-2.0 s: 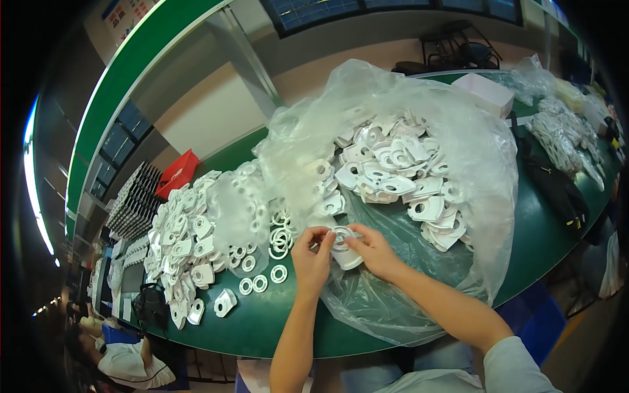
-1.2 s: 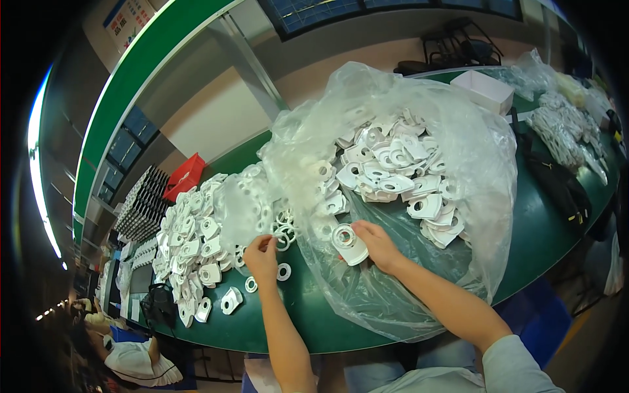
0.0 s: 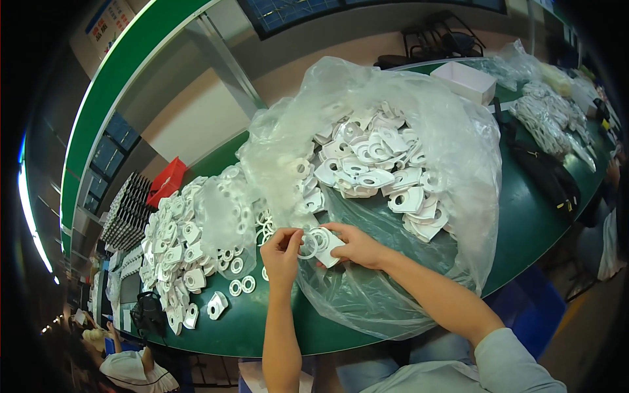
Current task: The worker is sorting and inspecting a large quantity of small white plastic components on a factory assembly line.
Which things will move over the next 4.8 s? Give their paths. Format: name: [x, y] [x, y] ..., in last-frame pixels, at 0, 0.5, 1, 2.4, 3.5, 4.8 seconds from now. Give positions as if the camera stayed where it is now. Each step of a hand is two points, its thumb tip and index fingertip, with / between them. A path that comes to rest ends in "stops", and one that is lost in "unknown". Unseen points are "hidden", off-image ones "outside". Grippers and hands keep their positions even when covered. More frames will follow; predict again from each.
white plastic split ring: [308, 247] [301, 238] [317, 242] [322, 234] [315, 248] hidden
left hand: [298, 232]/[299, 230] [296, 231]/[296, 225] [308, 236]/[307, 228] [310, 237]/[310, 229] [300, 253]/[300, 241] [279, 252]/[271, 242]
right hand: [335, 256]/[315, 232] [331, 252]/[316, 232] [335, 254]/[315, 233] [327, 241]/[320, 228] [334, 227]/[325, 241] [384, 192]/[375, 176]

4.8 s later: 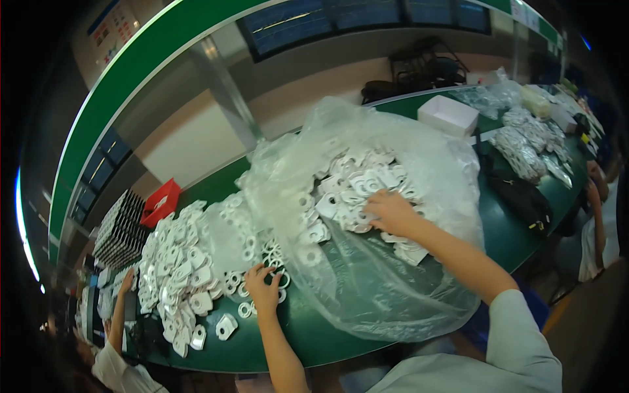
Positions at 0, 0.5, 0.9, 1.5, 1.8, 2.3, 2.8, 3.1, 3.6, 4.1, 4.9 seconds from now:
white plastic plate with hole: hidden [368, 192] [341, 235] [325, 288] [326, 293] [328, 294] [335, 292] [338, 290] [336, 283] stops
white round plastic washer: [280, 295] [280, 295] [274, 300] [315, 288] [317, 288] [321, 288] [325, 288] [332, 285] [331, 278] [329, 271] [330, 271]
white plastic split ring: hidden hidden hidden hidden hidden hidden hidden [273, 276] [276, 282] [317, 274] [328, 273]
left hand: [278, 278]/[271, 270] [272, 278]/[267, 277] [277, 303]/[273, 298] [323, 307]/[321, 296] [325, 302]/[320, 294] [323, 305]/[324, 296] [318, 303]/[327, 293] [288, 289]/[290, 280] [268, 277]/[267, 273] [306, 277]/[305, 273] [315, 275]/[312, 272]
right hand: [373, 223]/[365, 210] [369, 207]/[370, 203] [346, 228]/[344, 229] [337, 288]/[318, 270] [336, 294]/[310, 278] [338, 293]/[312, 272] [333, 285]/[322, 278] [332, 285]/[328, 281] [332, 276]/[326, 279] [336, 262]/[325, 270] [333, 281]/[324, 271]

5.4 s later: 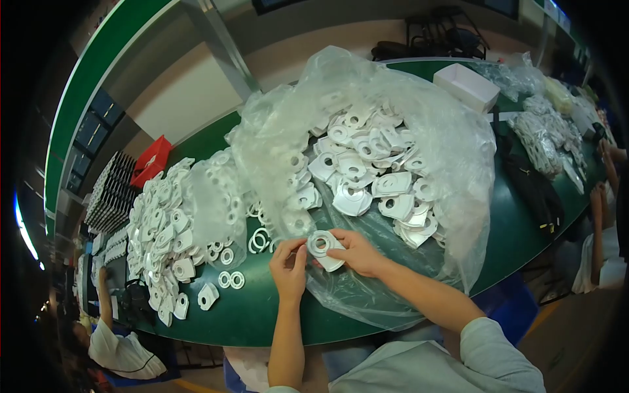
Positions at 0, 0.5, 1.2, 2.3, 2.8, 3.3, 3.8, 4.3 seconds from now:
white plastic plate with hole: [326, 251] [310, 250] hidden hidden hidden hidden hidden hidden
white round plastic washer: [320, 244] [305, 244] hidden hidden hidden hidden hidden hidden
white plastic split ring: [320, 244] [307, 245] hidden hidden hidden hidden hidden hidden
left hand: [302, 247]/[304, 242] [291, 247]/[288, 240] [290, 249]/[288, 241] [302, 258]/[300, 253] [302, 257]/[301, 251] [301, 256]/[303, 251] [300, 257]/[300, 253] [291, 251]/[293, 252]
right hand: [326, 252]/[316, 239] [309, 255]/[304, 244] [305, 256]/[302, 246] [304, 252]/[302, 258] [302, 249]/[300, 256] [302, 248]/[299, 253] [302, 251]/[300, 257] [307, 256]/[305, 251]

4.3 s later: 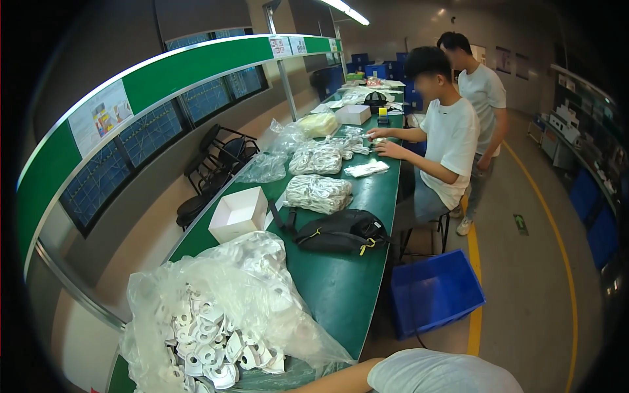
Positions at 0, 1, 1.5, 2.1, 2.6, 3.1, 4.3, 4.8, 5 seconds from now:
white plastic plate with hole: hidden hidden hidden hidden hidden [204, 346] outside outside outside
right hand: outside outside outside outside [216, 344]/[213, 344] [205, 351]/[208, 334] outside outside outside

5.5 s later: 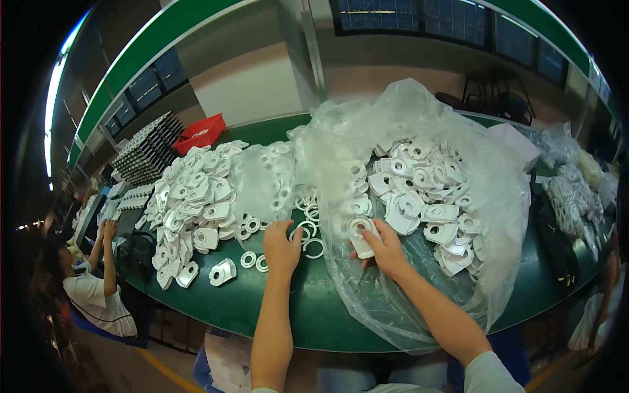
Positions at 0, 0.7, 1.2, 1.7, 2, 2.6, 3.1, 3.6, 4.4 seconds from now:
white plastic plate with hole: [364, 238] [362, 239] [359, 244] [358, 249] [358, 250] [355, 243] [338, 241] hidden hidden
white round plastic washer: [361, 229] [360, 232] [354, 237] [351, 242] [352, 244] [351, 237] [348, 236] hidden hidden
white plastic split ring: [298, 235] [316, 234] [330, 242] [345, 247] [348, 244] [348, 237] [336, 234] hidden hidden
left hand: [300, 230]/[298, 222] [313, 228]/[313, 212] [332, 235]/[331, 232] [340, 239]/[339, 235] [346, 237]/[344, 233] [331, 231]/[331, 225] [323, 236]/[323, 230] [321, 233]/[322, 229] [325, 237]/[325, 232]
right hand: [366, 230]/[359, 227] [363, 235]/[353, 229] [365, 251]/[350, 229] [359, 249]/[348, 238] [362, 243]/[347, 236] [358, 245]/[347, 231] [335, 243]/[331, 230] [335, 239]/[332, 233] [335, 236]/[335, 242]

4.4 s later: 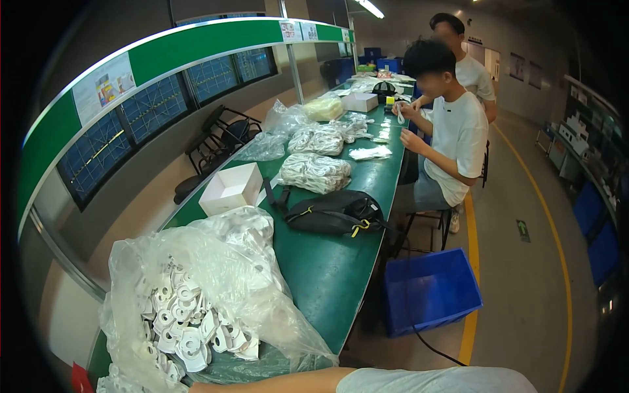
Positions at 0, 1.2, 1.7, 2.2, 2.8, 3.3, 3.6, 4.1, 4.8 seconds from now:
white plastic plate with hole: hidden hidden hidden hidden [193, 335] [171, 337] [193, 379] [188, 385] outside
white round plastic washer: hidden hidden hidden hidden outside outside [187, 381] [182, 381] [191, 391]
right hand: outside outside [192, 381]/[194, 387] [194, 383]/[202, 392] [196, 341]/[189, 321] [166, 333]/[166, 330] [181, 359]/[185, 376] [192, 376]/[187, 380] [192, 383]/[191, 388]

